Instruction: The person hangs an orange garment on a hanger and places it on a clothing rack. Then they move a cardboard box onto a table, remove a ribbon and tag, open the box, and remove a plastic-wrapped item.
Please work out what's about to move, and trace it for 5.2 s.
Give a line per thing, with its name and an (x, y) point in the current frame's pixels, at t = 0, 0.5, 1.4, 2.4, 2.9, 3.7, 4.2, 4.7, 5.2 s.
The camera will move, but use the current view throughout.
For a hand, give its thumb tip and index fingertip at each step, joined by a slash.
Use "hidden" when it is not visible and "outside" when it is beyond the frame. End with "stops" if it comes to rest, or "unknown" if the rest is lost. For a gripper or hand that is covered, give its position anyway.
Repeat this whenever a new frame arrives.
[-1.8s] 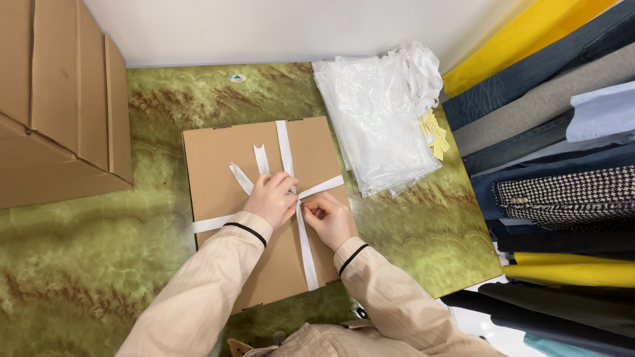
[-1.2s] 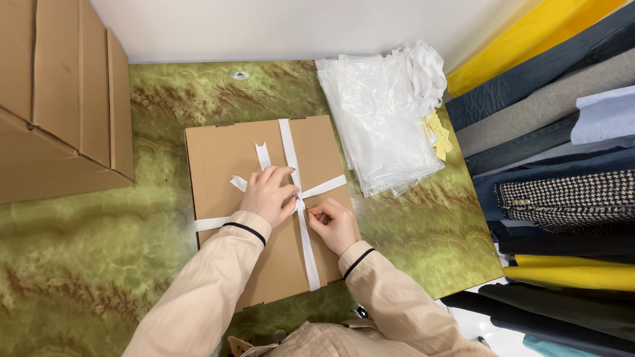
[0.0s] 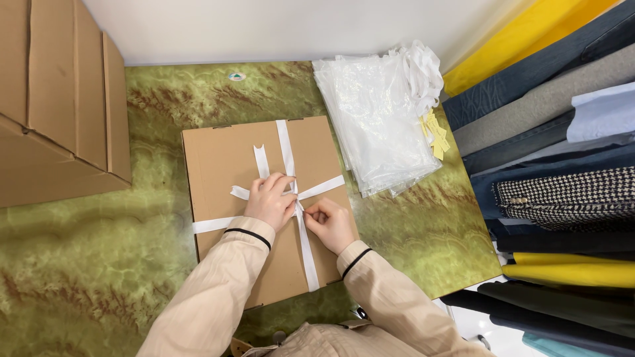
long white ribbon: (299, 203) (297, 201) (297, 200) (301, 214) (303, 209) (309, 192) (307, 184) (306, 194) (302, 196)
left hand: (292, 200)/(293, 199) (292, 198)/(293, 197) (288, 194)/(289, 192) (283, 241)/(279, 221) (291, 235)/(287, 229) (132, 261)/(77, 270) (321, 233)/(298, 235) (312, 234)/(307, 235) (313, 230)/(304, 231)
right hand: (307, 217)/(308, 213) (303, 211)/(303, 206) (301, 211)/(304, 212) (368, 189)/(366, 193) (312, 201)/(309, 184) (391, 166)/(403, 161) (330, 170)/(332, 168) (363, 163)/(368, 158) (298, 193)/(302, 199)

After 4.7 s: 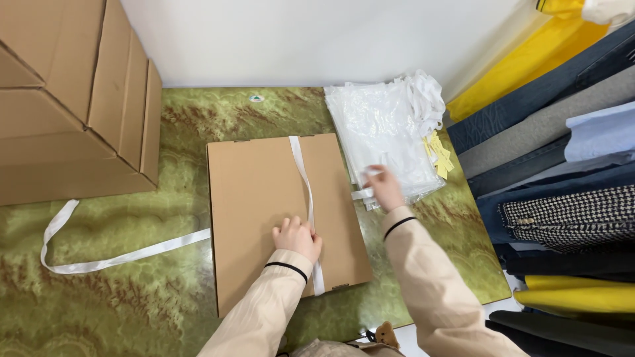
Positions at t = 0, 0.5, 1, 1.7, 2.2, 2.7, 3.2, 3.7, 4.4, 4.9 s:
long white ribbon: (310, 200) (306, 200) (316, 174) (330, 94) (309, 58) (314, 11) outside (357, 6) (295, 60) (290, 58)
left hand: (314, 239)/(309, 239) (314, 233)/(306, 233) (324, 221)/(309, 207) (335, 144)/(316, 99) (326, 77)/(326, 96) outside outside (236, 103)/(207, 89) (310, 78)/(305, 74) (255, 38)/(232, 71)
right hand: (363, 172)/(369, 169) (302, 197)/(305, 203) (315, 157)/(322, 167) (326, 29)/(339, 56) (337, 114)/(329, 51) (281, 88)/(288, 108) (307, 86)/(304, 111) outside/(357, 33) (307, 37)/(314, 62) (331, 92)/(346, 112)

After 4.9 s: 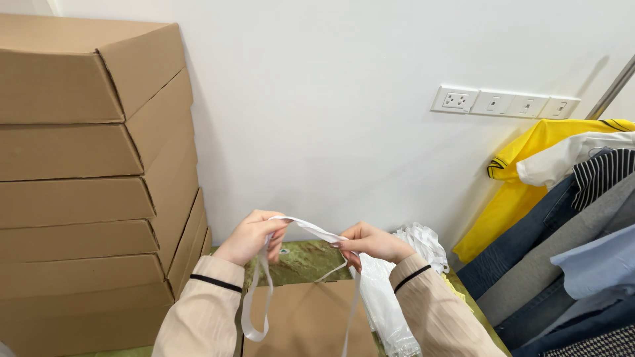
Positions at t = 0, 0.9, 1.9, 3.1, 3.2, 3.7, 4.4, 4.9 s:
long white ribbon: (310, 230) (312, 224) (316, 239) (272, 239) (272, 246) (311, 307) (318, 329) (311, 322)
left hand: (290, 222)/(276, 240) (359, 264)/(333, 205) (324, 227)/(322, 249) (255, 185)/(261, 210) (256, 194)/(264, 218) (273, 253)/(295, 271) (286, 323)/(299, 326) (261, 304)/(286, 300)
right hand: (336, 248)/(348, 261) (308, 198)/(318, 217) (317, 324)/(312, 276) (343, 326)/(348, 340) (350, 313)/(351, 325) (359, 278)/(346, 275) (340, 298)/(335, 305) (344, 301)/(335, 304)

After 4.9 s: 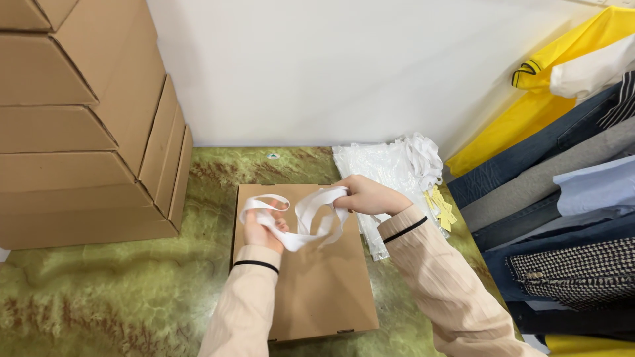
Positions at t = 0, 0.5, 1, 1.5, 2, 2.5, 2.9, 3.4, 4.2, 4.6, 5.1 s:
long white ribbon: (301, 223) (309, 228) (302, 233) (317, 226) (317, 221) (318, 225) (316, 222) (349, 229) (488, 182) (452, 147) (418, 142)
left hand: (249, 205)/(276, 202) (284, 211)/(304, 219) (279, 211)/(288, 225) (322, 226)/(321, 207) (340, 232)/(330, 212) (337, 233)/(337, 226) (327, 231)/(326, 241) (345, 254)/(341, 263) (338, 220)/(339, 215) (330, 214)/(321, 192) (331, 209)/(322, 189)
right hand: (337, 206)/(328, 208) (333, 209)/(326, 213) (329, 215)/(329, 220) (314, 209)/(319, 214) (303, 202)/(305, 210) (312, 205)/(316, 217) (356, 213)/(352, 232) (329, 229)/(324, 229) (471, 171)/(464, 180) (445, 151)/(445, 156) (409, 151)/(419, 152)

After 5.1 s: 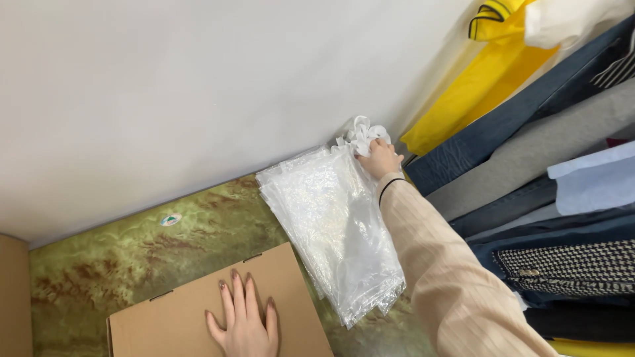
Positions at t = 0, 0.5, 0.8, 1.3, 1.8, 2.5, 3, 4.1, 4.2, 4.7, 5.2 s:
flat brown cardboard box: (220, 322) (220, 322) (220, 322) (220, 322) outside outside outside (202, 348) (202, 349) outside outside
left hand: (268, 300)/(246, 275) (268, 302)/(248, 276) (268, 302)/(247, 277) (236, 329)/(214, 308) outside outside outside outside outside outside outside
right hand: (356, 155)/(369, 151) (359, 162)/(374, 137) (363, 165)/(378, 142) (313, 261)/(314, 245) (218, 309)/(229, 265) outside/(272, 336) (250, 341)/(269, 291) outside/(320, 353) outside/(335, 347) outside outside

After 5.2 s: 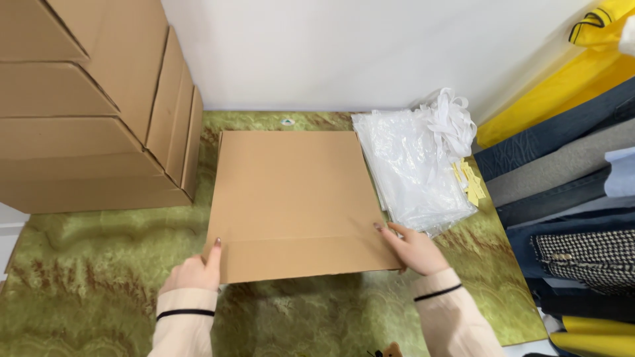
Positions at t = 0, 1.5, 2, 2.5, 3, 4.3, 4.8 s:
flat brown cardboard box: (296, 200) (290, 164) (290, 164) (290, 164) (290, 164) (290, 164) (290, 154)
rainbow item in clear plastic bag: hidden (289, 167) (293, 180) (365, 194) (468, 265) (424, 251) hidden
left hand: (218, 240)/(210, 279) (258, 164)/(231, 167) (258, 170)/(248, 179) (307, 185)/(306, 185) (434, 258)/(415, 252) (261, 107)/(241, 78) (215, 82)/(212, 93)
right hand: (379, 226)/(384, 225) (324, 157)/(345, 158) (330, 171)/(336, 172) (430, 195)/(429, 188) (510, 265)/(514, 271) (391, 98)/(423, 82) (374, 71)/(370, 80)

